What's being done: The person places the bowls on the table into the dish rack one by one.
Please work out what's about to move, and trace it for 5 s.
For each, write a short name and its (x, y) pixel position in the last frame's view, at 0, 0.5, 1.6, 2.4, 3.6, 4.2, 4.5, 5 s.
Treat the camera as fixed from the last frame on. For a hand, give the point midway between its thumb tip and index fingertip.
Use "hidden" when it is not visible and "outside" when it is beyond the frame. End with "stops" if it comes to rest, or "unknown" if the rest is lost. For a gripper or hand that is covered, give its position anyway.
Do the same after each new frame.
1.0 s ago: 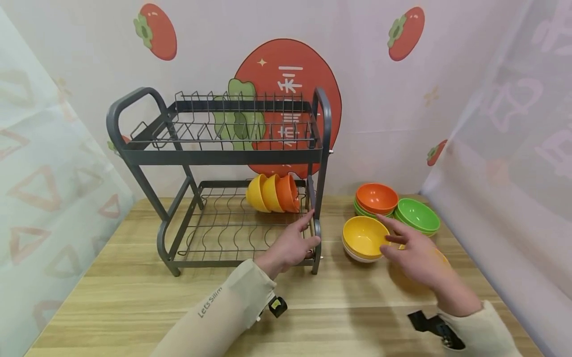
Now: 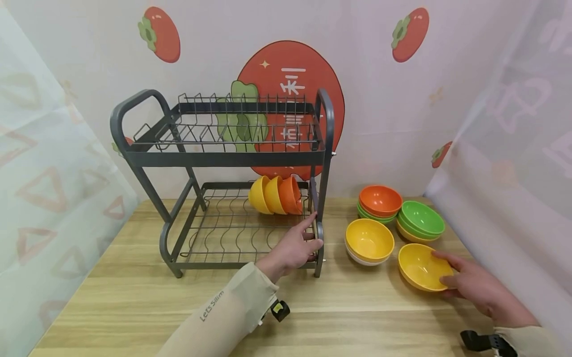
yellow bowl: (425, 268) (422, 250) (326, 246) (232, 206) (248, 194) stops
left hand: (321, 226) (321, 226) (316, 238) (234, 194) (254, 190) (252, 189) (248, 186) (294, 203)
right hand: (440, 269) (436, 252) (338, 243) (319, 227) stops

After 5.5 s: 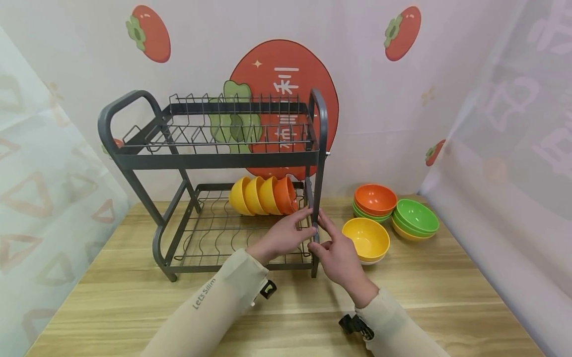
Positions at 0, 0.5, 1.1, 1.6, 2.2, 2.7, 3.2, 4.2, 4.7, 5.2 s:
yellow bowl: (367, 238) (367, 238) (367, 238) (365, 238) (374, 237) (370, 227) (346, 235) (257, 231) (208, 202) (219, 195)
left hand: (316, 218) (319, 222) (319, 223) (319, 223) (319, 223) (319, 222) (319, 223) (254, 224) (209, 195) (223, 191)
right hand: (315, 227) (336, 225) (378, 229) (377, 240) (391, 230) (388, 224) (361, 231) (320, 226) (316, 221) (315, 221)

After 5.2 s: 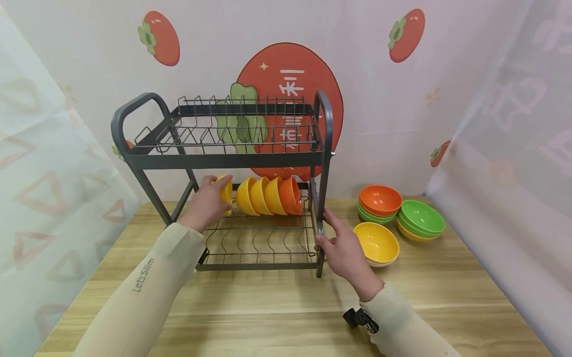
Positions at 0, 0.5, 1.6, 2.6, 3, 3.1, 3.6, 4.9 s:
yellow bowl: (377, 243) (377, 243) (377, 243) (377, 243) (377, 243) (377, 243) (376, 244) (381, 231)
left hand: (229, 191) (240, 192) (241, 196) (322, 222) (323, 228) stops
right hand: (320, 221) (320, 222) (320, 222) (321, 224) (361, 228) (372, 230) (382, 246) (394, 228)

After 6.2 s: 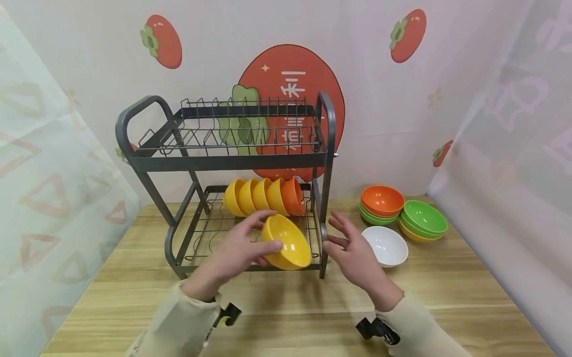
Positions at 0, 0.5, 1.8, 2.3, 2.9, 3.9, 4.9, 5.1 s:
yellow bowl: (288, 242) (227, 218) (224, 197) (223, 196) stops
left hand: (281, 230) (230, 208) (226, 193) (222, 192) (276, 208) (326, 224) stops
right hand: (328, 227) (322, 229) (322, 230) (322, 230) (322, 230) (336, 234) (393, 246) (391, 244)

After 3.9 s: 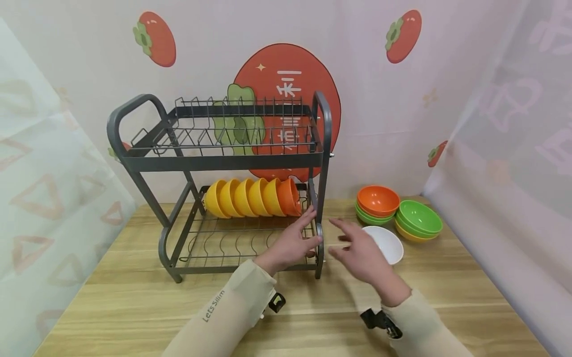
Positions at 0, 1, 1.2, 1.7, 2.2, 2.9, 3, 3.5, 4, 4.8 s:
white bowl: (385, 244) (374, 244) (373, 242) (352, 242) (322, 246) (242, 223) (223, 215) (186, 186) (204, 184) (207, 200)
left hand: (322, 225) (322, 224) (322, 224) (318, 220) (307, 236) (236, 211) (222, 206) (202, 195) (212, 190) (209, 189)
right hand: (332, 234) (388, 246) (387, 244) (366, 243) (336, 245) (322, 226) stops

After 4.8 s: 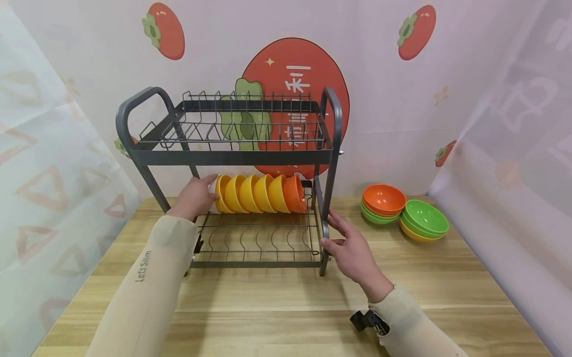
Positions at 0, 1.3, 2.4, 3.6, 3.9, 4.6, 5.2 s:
green bowl: (426, 216) (426, 216) (426, 216) (432, 220) (437, 219) (443, 209) (374, 227)
left hand: (215, 185) (273, 207) (327, 220) unknown

